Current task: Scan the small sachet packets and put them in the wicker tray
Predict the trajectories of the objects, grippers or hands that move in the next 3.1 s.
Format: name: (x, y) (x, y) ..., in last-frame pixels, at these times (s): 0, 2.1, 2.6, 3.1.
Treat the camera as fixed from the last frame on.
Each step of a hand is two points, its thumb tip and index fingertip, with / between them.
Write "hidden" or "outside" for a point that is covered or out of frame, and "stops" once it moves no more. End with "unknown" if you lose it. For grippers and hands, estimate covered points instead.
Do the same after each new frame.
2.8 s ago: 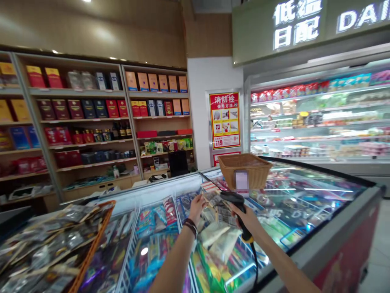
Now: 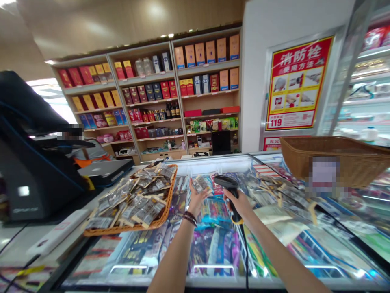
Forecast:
black handheld barcode scanner: (230, 191) (267, 188) (326, 199) (273, 189)
right hand: (222, 188)/(226, 195) (256, 184)/(261, 195) (309, 191)/(314, 203) (261, 185)/(266, 195)

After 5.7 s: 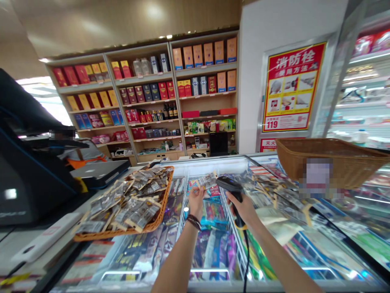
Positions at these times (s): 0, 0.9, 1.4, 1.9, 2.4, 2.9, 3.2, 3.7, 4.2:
black handheld barcode scanner: (234, 192) (310, 196) (283, 197) (219, 187) (217, 192) (219, 192) (218, 192) (231, 190) (230, 192)
small clear sachet with tan edges: (205, 181) (258, 173) hidden hidden hidden hidden hidden hidden hidden
small clear sachet with tan edges: hidden hidden hidden hidden hidden hidden (159, 170) (184, 176) (210, 182)
left hand: (204, 185)/(200, 188) (256, 177)/(252, 174) (220, 183)/(220, 178) (166, 178)/(165, 172) (155, 176)/(152, 175) (161, 179)/(152, 173) (165, 177)/(164, 178) unknown
right hand: (224, 191)/(230, 203) (294, 189)/(299, 201) (271, 190)/(274, 201) (209, 186)/(215, 193) (208, 191)/(214, 199) (210, 191)/(216, 199) (210, 192)/(215, 199) (222, 189)/(226, 197) (221, 192)/(227, 204)

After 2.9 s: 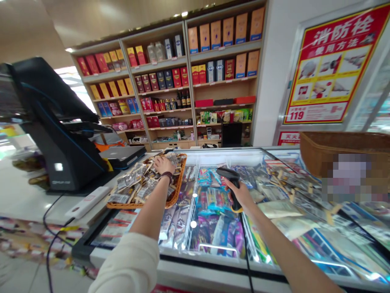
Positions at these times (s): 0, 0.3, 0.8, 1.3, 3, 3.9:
black handheld barcode scanner: (232, 181) (231, 181) (245, 180) (244, 182) (283, 181) (230, 180)
small clear sachet with tan edges: hidden (173, 156) (197, 164) (222, 171) hidden hidden
left hand: (175, 165)/(167, 159) (179, 163)/(178, 164) unknown
right hand: (223, 179)/(228, 187) (223, 180)/(227, 187) (236, 178)/(239, 186) (234, 180)/(240, 193) (272, 176)/(276, 186) (221, 177)/(227, 186)

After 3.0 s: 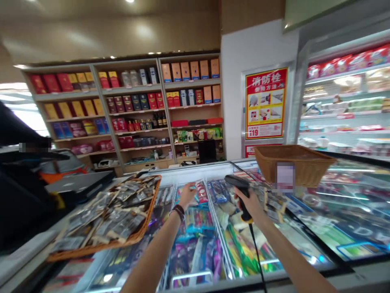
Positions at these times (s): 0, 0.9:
black handheld barcode scanner: (241, 190) (202, 197)
left hand: (196, 189)/(196, 184) (145, 191)/(142, 189)
right hand: (232, 187)/(237, 196) (193, 195)/(199, 203)

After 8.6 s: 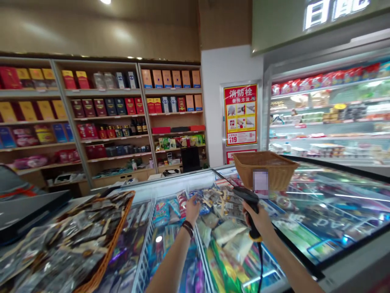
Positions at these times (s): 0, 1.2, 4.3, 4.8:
black handheld barcode scanner: hidden (172, 218) (244, 207) (192, 202)
left hand: (201, 202)/(199, 196) (109, 224)/(101, 220) unknown

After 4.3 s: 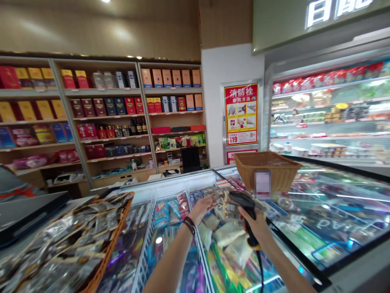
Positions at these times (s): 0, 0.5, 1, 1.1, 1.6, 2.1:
black handheld barcode scanner: (246, 209) (192, 205) (173, 218) (180, 217) (181, 219) (194, 215)
small clear sachet with tan edges: hidden hidden hidden hidden (132, 206) (168, 203)
right hand: (235, 205)/(240, 217) (183, 204)/(190, 212) (163, 219)/(171, 226) (170, 216)/(176, 225) (171, 216)/(177, 227) (185, 216)/(192, 224)

